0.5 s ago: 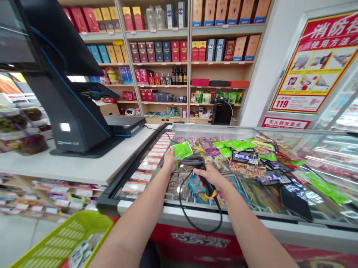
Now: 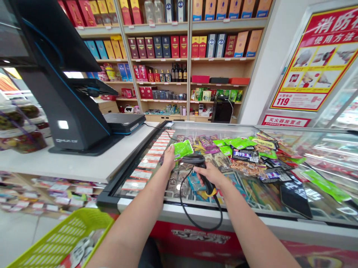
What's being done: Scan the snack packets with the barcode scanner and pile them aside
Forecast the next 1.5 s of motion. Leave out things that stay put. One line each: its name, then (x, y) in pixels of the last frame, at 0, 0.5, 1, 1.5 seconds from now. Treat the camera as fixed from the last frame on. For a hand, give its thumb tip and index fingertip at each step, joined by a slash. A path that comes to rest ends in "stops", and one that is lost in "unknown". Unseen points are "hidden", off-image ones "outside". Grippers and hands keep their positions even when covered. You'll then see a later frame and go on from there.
black and yellow barcode scanner: (201, 171) (202, 171) (232, 162) (272, 162)
green snack packet: (182, 149) (183, 149) (203, 145) (245, 135)
left hand: (175, 144)/(176, 146) (174, 145)/(176, 145) (197, 140)/(197, 138) (240, 130)/(238, 128)
right hand: (191, 169)/(198, 173) (193, 167)/(198, 171) (224, 155)/(227, 162) (265, 154)/(265, 160)

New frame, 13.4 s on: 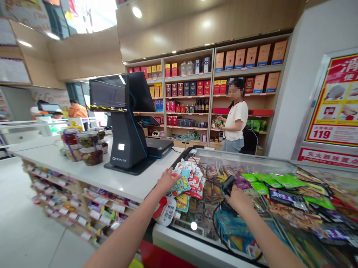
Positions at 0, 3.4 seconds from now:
right hand: (228, 195)/(233, 189) (195, 180)/(202, 167)

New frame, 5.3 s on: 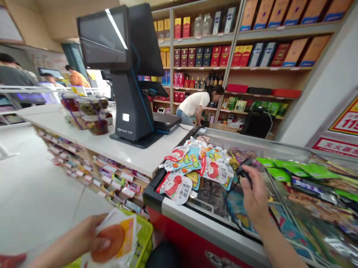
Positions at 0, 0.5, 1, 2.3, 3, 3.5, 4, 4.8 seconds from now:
packet with round orange snack: hidden (196, 165) (194, 174) (191, 176) stops
white translucent snack packet: hidden (121, 260) (124, 257) hidden (197, 152) stops
right hand: (244, 179)/(242, 168) (193, 169)/(193, 161) (194, 174)/(196, 166) (194, 168)/(193, 161) (195, 165)/(195, 154) (197, 165)/(199, 156) (289, 168)/(283, 161) unknown

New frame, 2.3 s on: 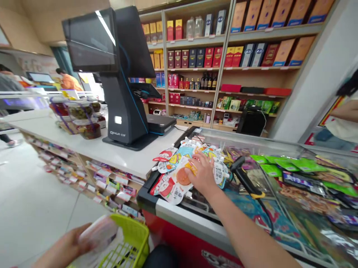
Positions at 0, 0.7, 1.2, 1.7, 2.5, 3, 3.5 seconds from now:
bunch of colourful spouted pouches: (189, 167) (189, 167) (189, 167) (189, 167) (192, 165) (197, 166) (197, 166)
packet with round orange snack: (185, 176) (185, 176) (185, 176) (185, 176) (184, 175) (180, 172) (176, 170)
right hand: (188, 168)/(187, 162) (189, 165)/(189, 155) (191, 165)/(193, 156) (278, 163)/(273, 158) unknown

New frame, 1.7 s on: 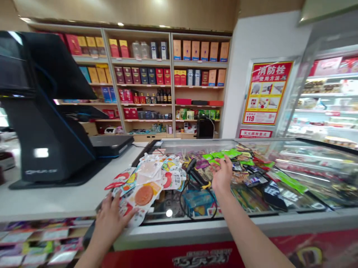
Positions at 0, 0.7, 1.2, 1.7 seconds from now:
left hand: (135, 205)/(123, 189) (150, 181)/(147, 173) (138, 170)/(126, 170) (140, 175)/(140, 169)

